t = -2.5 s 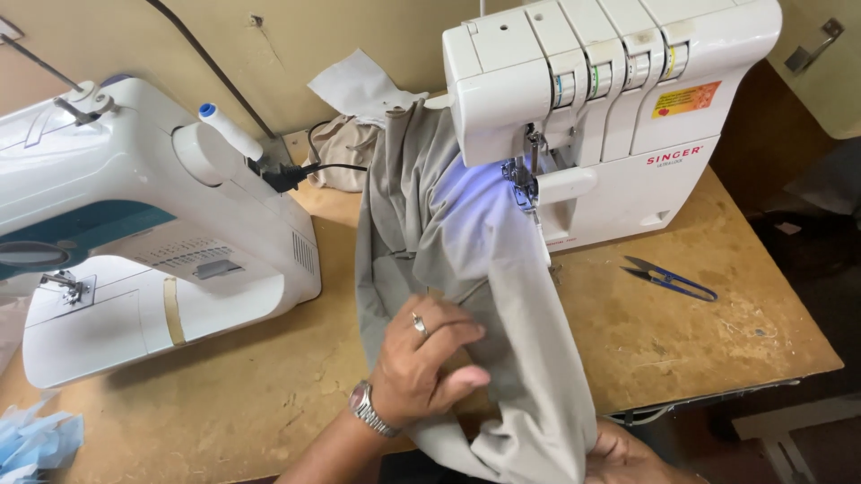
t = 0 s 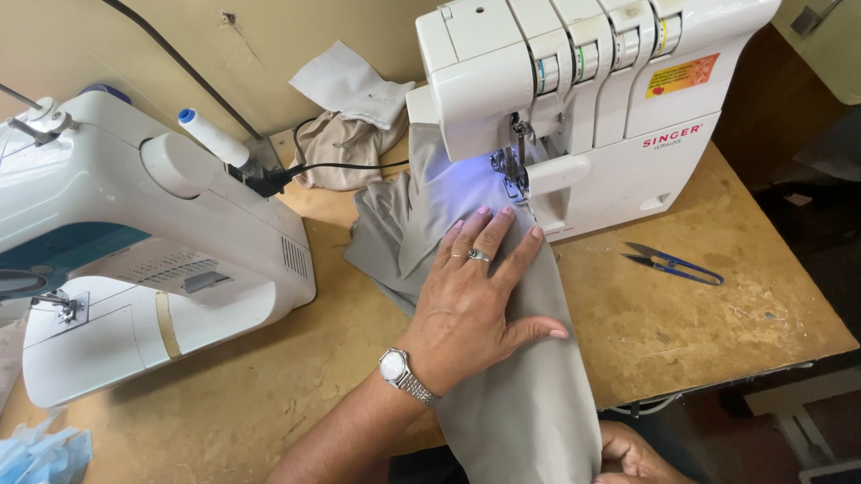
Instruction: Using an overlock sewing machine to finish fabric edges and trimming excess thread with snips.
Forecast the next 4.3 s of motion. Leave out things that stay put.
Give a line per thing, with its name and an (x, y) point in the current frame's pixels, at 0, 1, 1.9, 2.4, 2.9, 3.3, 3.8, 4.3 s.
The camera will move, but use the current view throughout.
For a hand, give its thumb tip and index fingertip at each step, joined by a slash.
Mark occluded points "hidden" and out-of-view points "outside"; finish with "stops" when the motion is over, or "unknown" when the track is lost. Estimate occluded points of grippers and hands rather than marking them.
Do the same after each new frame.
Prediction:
grey fabric garment: (491, 296) (483, 297) (458, 302) (507, 339) (515, 373) (515, 413) (468, 385) (465, 322)
left hand: (567, 336)/(537, 232) (522, 288)/(521, 209) (454, 370)/(450, 366) outside/(509, 447) outside outside outside (575, 342)/(536, 261)

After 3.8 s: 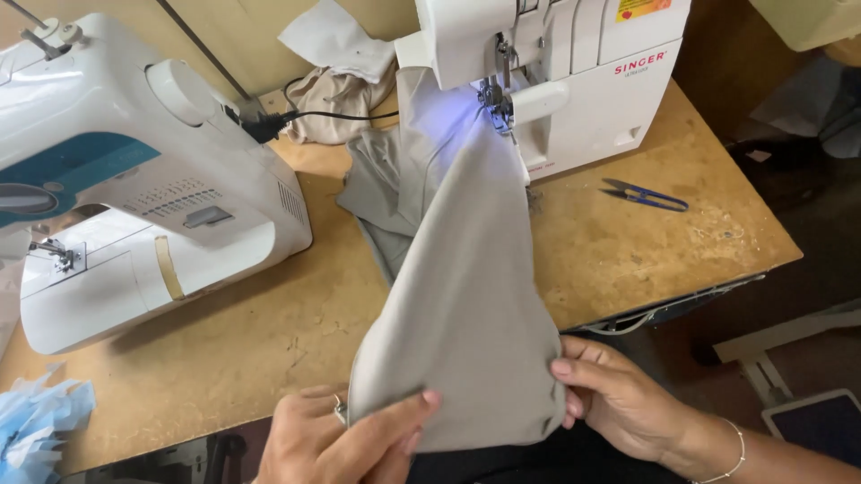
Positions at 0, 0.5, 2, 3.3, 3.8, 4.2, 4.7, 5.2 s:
grey fabric garment: (457, 276) (453, 235) (447, 199) (442, 186) (434, 188) (432, 188) (450, 188) (407, 213)
left hand: (404, 407)/(423, 382) (551, 235)/(515, 167) (556, 260)/(519, 171) (552, 254)/(518, 167) (536, 241)/(518, 150) (529, 229)/(509, 152) (504, 325)/(470, 310) (308, 301)/(301, 291)
right hand: (557, 377)/(545, 379) (538, 390)/(516, 389) (547, 331)/(543, 343) (535, 277)/(531, 297) (527, 253)/(523, 276) (524, 238)/(522, 258) (553, 201)/(539, 185) (470, 262)/(460, 256)

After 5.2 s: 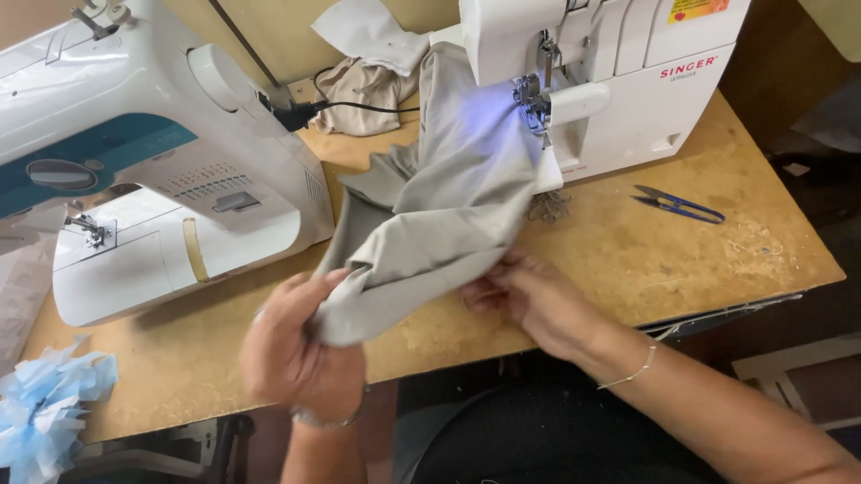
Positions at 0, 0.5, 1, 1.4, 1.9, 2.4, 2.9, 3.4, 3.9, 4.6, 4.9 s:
grey fabric garment: (444, 208) (451, 268) (460, 265) (459, 257) (468, 255) (456, 252) (459, 243) (463, 238) (468, 243) (475, 247) (475, 240)
bunch of grey fabric trimmings: (549, 206) (549, 206) (580, 193) (598, 185) (595, 199) stops
left hand: (347, 291)/(340, 280) (517, 402)/(524, 381) (455, 300)/(416, 268) (417, 288)/(415, 289) (473, 267)/(463, 245) (578, 262)/(528, 188) (568, 257)/(525, 174) (565, 241)/(530, 160) (555, 218)/(524, 144) (532, 169)/(512, 120) (521, 156)/(506, 112)
right hand: (500, 261)/(491, 255) (531, 228)/(515, 224) (546, 263)/(539, 260) (575, 227)/(567, 209) (546, 332)/(536, 332) (560, 386)/(543, 383) (556, 397)/(567, 408) (561, 385)/(564, 400) (569, 373)/(559, 382) (570, 341)/(561, 356) (562, 327)/(553, 342)

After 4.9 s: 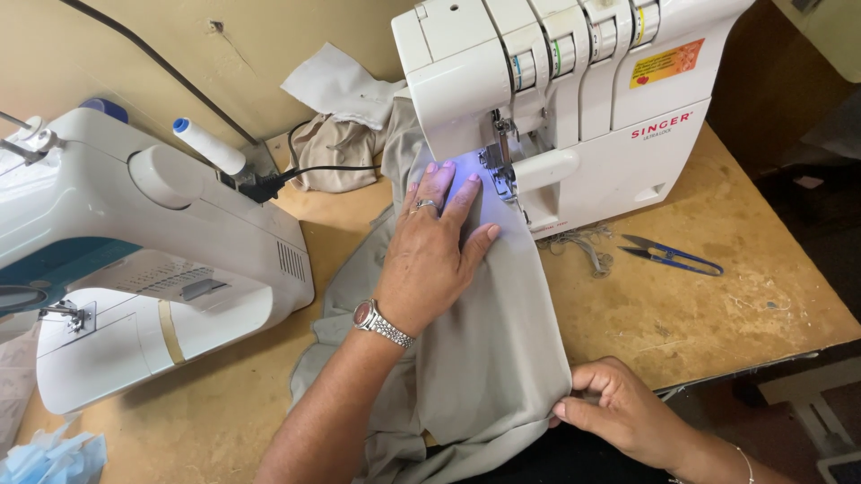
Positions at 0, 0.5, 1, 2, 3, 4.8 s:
grey fabric garment: (451, 316) (449, 306) (449, 294) (405, 316) (448, 324) (429, 310)
left hand: (493, 226)/(474, 177) (486, 205)/(467, 158) (477, 184)/(454, 166) (437, 467)/(418, 453) (424, 378)/(428, 372) (540, 338)/(496, 232)
right hand: (553, 406)/(544, 421) (544, 379)/(538, 395) (536, 353)/(520, 362) (519, 314)/(511, 312) (553, 407)/(538, 402) unknown

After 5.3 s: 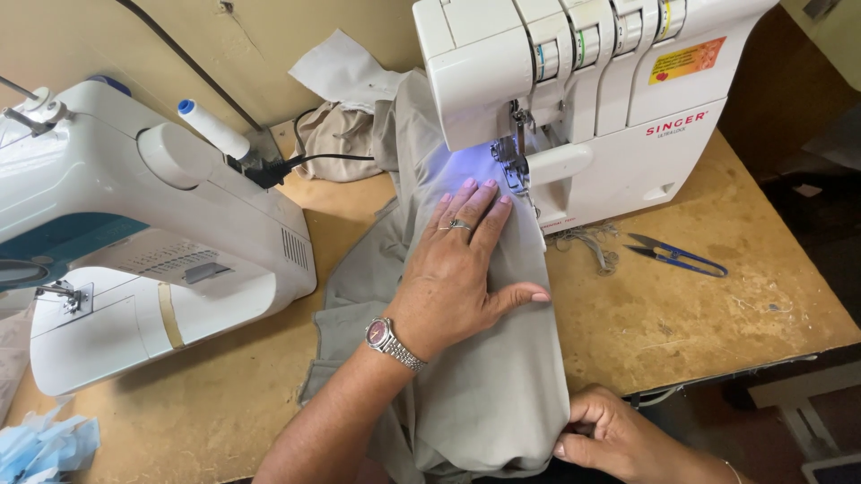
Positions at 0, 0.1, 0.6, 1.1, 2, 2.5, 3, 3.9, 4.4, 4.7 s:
grey fabric garment: (444, 296) (444, 296) (431, 299) (428, 300) (437, 300) (438, 307) (432, 304) (438, 326) stops
left hand: (547, 299)/(506, 197) (544, 293)/(504, 193) (584, 372)/(534, 259) (568, 338)/(527, 232) (552, 277)/(500, 195) (530, 277)/(490, 225) (422, 472)/(399, 472) (524, 328)/(487, 253) (519, 323)/(488, 247) (514, 309)/(486, 232)
right hand: (546, 446)/(538, 457) (547, 442)/(539, 454) (543, 426)/(540, 435) (546, 398)/(538, 403) (541, 350)/(530, 362) (544, 325)/(533, 329) (555, 299)/(547, 294) outside outside (559, 480)/(546, 483)

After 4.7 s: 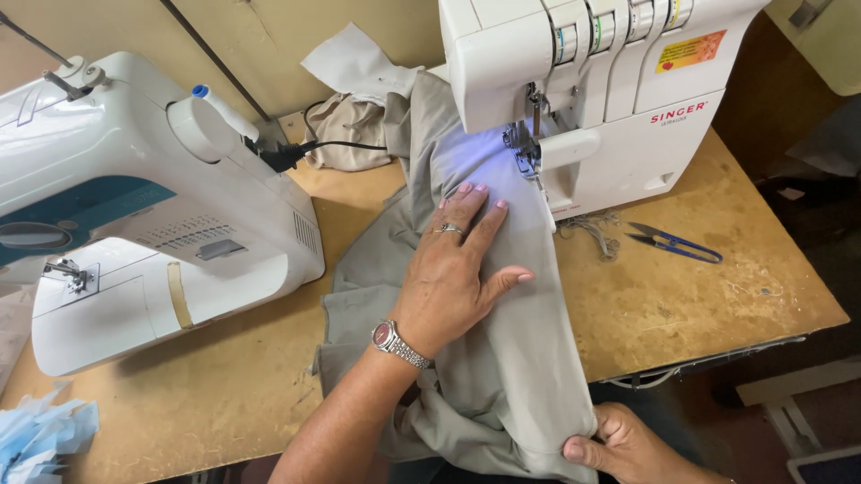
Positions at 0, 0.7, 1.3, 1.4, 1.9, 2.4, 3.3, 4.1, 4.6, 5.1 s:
grey fabric garment: (457, 296) (466, 301) (468, 292) (469, 292) (470, 284) (454, 274) (453, 283) (460, 281) stops
left hand: (529, 275)/(502, 204) (525, 237)/(495, 173) (514, 207)/(485, 153) (513, 202)/(484, 150) (504, 178)/(478, 138) (542, 245)/(521, 204) (539, 258)/(506, 185) (528, 232)/(494, 159) (523, 203)/(491, 140) (518, 185)/(488, 136)
right hand: (565, 448)/(551, 453) (573, 413)/(570, 429) (569, 392)/(556, 393) (568, 389)/(553, 388) (566, 388)/(551, 387) (559, 393)/(547, 396) (553, 396)/(534, 392) (547, 386)/(530, 377) (542, 372)/(533, 370) (541, 360)/(534, 361)

